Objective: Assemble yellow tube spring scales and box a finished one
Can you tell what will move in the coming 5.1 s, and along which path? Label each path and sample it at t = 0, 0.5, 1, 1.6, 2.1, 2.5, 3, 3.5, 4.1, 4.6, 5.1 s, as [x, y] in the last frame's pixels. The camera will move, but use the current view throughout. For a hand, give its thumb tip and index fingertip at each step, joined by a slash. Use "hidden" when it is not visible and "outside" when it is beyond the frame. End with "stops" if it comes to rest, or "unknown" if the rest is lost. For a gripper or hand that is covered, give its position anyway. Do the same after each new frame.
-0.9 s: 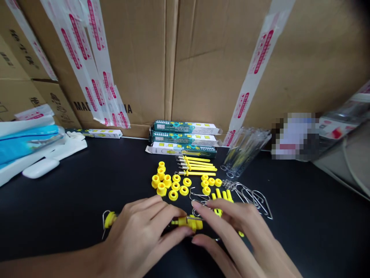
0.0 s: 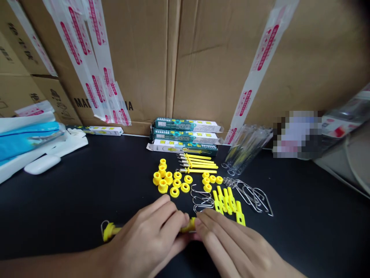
clear tube spring scale with yellow ends: [153, 228] [156, 232] [157, 231] [159, 230] [159, 230] [159, 230] [159, 232] [163, 222] [159, 217] stops
metal wire loop handle: hidden hidden [201, 234] [205, 231] [204, 229] [204, 229] [206, 228] [207, 226] [204, 222] [205, 222] [208, 221]
left hand: [193, 229]/[184, 232] [196, 232]/[190, 236] [195, 231]/[192, 237] [203, 231]/[192, 235] [194, 229]/[189, 235] [196, 230]/[190, 236] [198, 233]/[187, 237] [204, 240]/[188, 224] [192, 222]/[185, 228] [193, 218]/[187, 207] [193, 222]/[182, 216]
right hand: [226, 245]/[198, 232] [220, 238]/[200, 233] [219, 226]/[202, 242] [217, 217]/[203, 224] [215, 211]/[202, 218] [215, 212]/[203, 219] [216, 215]/[202, 222] [203, 204]/[203, 224] [200, 211]/[191, 217] [195, 230]/[188, 209] [198, 228]/[194, 207]

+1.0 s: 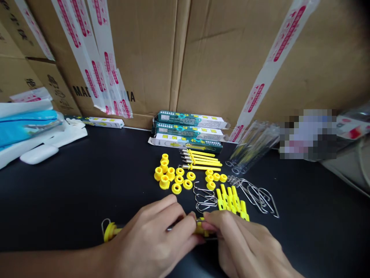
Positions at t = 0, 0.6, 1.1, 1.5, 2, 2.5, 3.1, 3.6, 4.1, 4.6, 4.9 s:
clear tube spring scale with yellow ends: [158, 229] [160, 228] [160, 227] [160, 228] [161, 229] [164, 219] [161, 214] [161, 212] [160, 215] [160, 222] [159, 222]
metal wire loop handle: [205, 233] [209, 231] [208, 229] [208, 228] [210, 227] [212, 226] [209, 222] [209, 221] [214, 221] [216, 230] [215, 228]
left hand: [201, 232]/[195, 236] [209, 232]/[195, 234] [199, 230]/[192, 233] [202, 231]/[193, 235] [204, 234]/[190, 236] [210, 242]/[191, 223] [199, 223]/[187, 226] [200, 219]/[190, 205] [200, 223]/[185, 214] [196, 228]/[188, 222] [196, 228]/[188, 224]
right hand: [224, 226]/[206, 242] [222, 216]/[207, 223] [219, 210]/[206, 217] [220, 211]/[207, 218] [221, 214]/[206, 221] [207, 203]/[207, 223] [206, 210]/[194, 215] [198, 229]/[191, 207] [201, 227]/[199, 205] [212, 222]/[200, 219] [209, 223]/[198, 216]

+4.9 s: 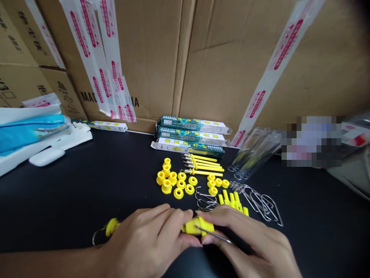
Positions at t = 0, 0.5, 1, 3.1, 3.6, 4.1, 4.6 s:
clear tube spring scale with yellow ends: [161, 226] [159, 223] [161, 220] [188, 217] [187, 194] [195, 183] [199, 183]
metal wire loop handle: [216, 235] [215, 220] [215, 226] hidden [239, 199] [246, 186] [249, 185]
left hand: [198, 234]/[190, 229] [194, 226]/[192, 211] [197, 236]/[190, 215] [172, 214]/[151, 205] [173, 194]/[157, 188] [168, 184]/[164, 182] [154, 160]/[155, 166]
right hand: [210, 230]/[200, 221] [200, 222]/[192, 208] [202, 233]/[195, 208] [234, 250]/[221, 235] [219, 205]/[215, 187] [229, 188]/[227, 179] [233, 187]/[229, 182]

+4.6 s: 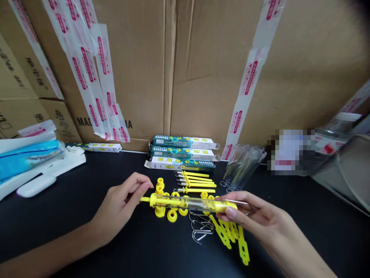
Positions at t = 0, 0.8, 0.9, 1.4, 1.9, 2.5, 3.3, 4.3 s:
clear tube spring scale with yellow ends: [191, 204] [190, 205] [189, 207] [196, 198] [193, 200] [198, 201] [188, 210] [191, 223]
metal wire loop handle: [237, 203] [237, 207] [236, 208] [247, 200] [249, 206] [248, 199] [237, 212] [252, 224]
left hand: [147, 183]/[148, 188] [146, 195]/[149, 196] [149, 203]/[153, 196] [151, 192]/[145, 197] [154, 213]/[154, 173] [153, 208]/[159, 172] [155, 212]/[160, 201] [161, 227]/[147, 220]
right hand: [222, 206]/[219, 201] [221, 208]/[216, 201] [220, 210]/[214, 202] [232, 200]/[226, 192] [232, 201]/[225, 194] [241, 199]/[234, 191] [226, 212]/[220, 200] [225, 214]/[213, 205]

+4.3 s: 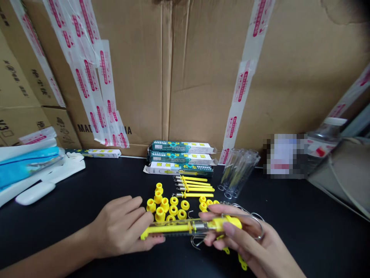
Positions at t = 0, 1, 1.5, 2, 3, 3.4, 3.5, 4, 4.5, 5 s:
clear tube spring scale with yellow ends: [190, 227] [195, 228] [193, 235] [191, 244] [257, 191] [236, 187] [234, 187] [239, 183] [241, 183] [243, 184]
metal wire loop handle: [247, 226] [250, 223] [250, 225] [250, 228] [319, 187] [296, 187] [291, 187] [297, 186] [299, 186] [301, 185]
teal and white product box: [182, 146] [182, 146] [182, 146] [184, 145] [162, 201] [152, 199] [150, 202] [147, 199] [147, 199] [144, 195]
left hand: [160, 232]/[146, 225] [155, 216]/[151, 189] [154, 216]/[155, 198] [166, 150]/[166, 141] [130, 208]/[141, 191] [127, 208]/[135, 192] [126, 209]/[135, 193] [121, 204]/[130, 189] [120, 205]/[130, 190] [119, 202]/[128, 187]
right hand: [221, 217]/[210, 208] [230, 217]/[219, 214] unknown

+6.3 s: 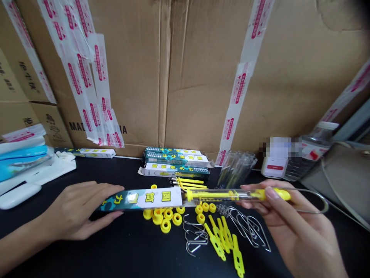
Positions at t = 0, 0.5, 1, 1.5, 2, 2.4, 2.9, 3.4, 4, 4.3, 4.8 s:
clear tube spring scale with yellow ends: [236, 195] [237, 197] [215, 200] [203, 211] [212, 214] [212, 203] [209, 206] [214, 211] [210, 205] [210, 198] [220, 222]
metal wire loop handle: [306, 201] [317, 211] [280, 202] [236, 214] [228, 213] [231, 201] [227, 210] [217, 216] [209, 208] [214, 198] hidden
teal and white product box: [139, 199] [139, 193] [142, 203] [146, 210] [145, 216] [144, 205] [138, 206] [139, 210] [140, 204] [139, 201] [149, 217]
left hand: [112, 205]/[121, 190] [116, 200]/[122, 186] [119, 210]/[125, 192] [129, 212]/[137, 195] [127, 218]/[128, 200] [122, 192]/[120, 194] [114, 186]/[111, 189] [117, 185]/[112, 192] [114, 185]/[108, 190] [111, 185]/[108, 186] [118, 190]/[112, 196]
right hand: [266, 192]/[261, 188] [266, 196]/[262, 193] [247, 197]/[243, 189] [220, 212]/[213, 202] [222, 210]/[216, 204] [241, 195]/[224, 191] [233, 214]/[213, 190] [219, 211]/[217, 198] [221, 211]/[218, 193] [230, 204]/[228, 188] [215, 228]/[221, 222]

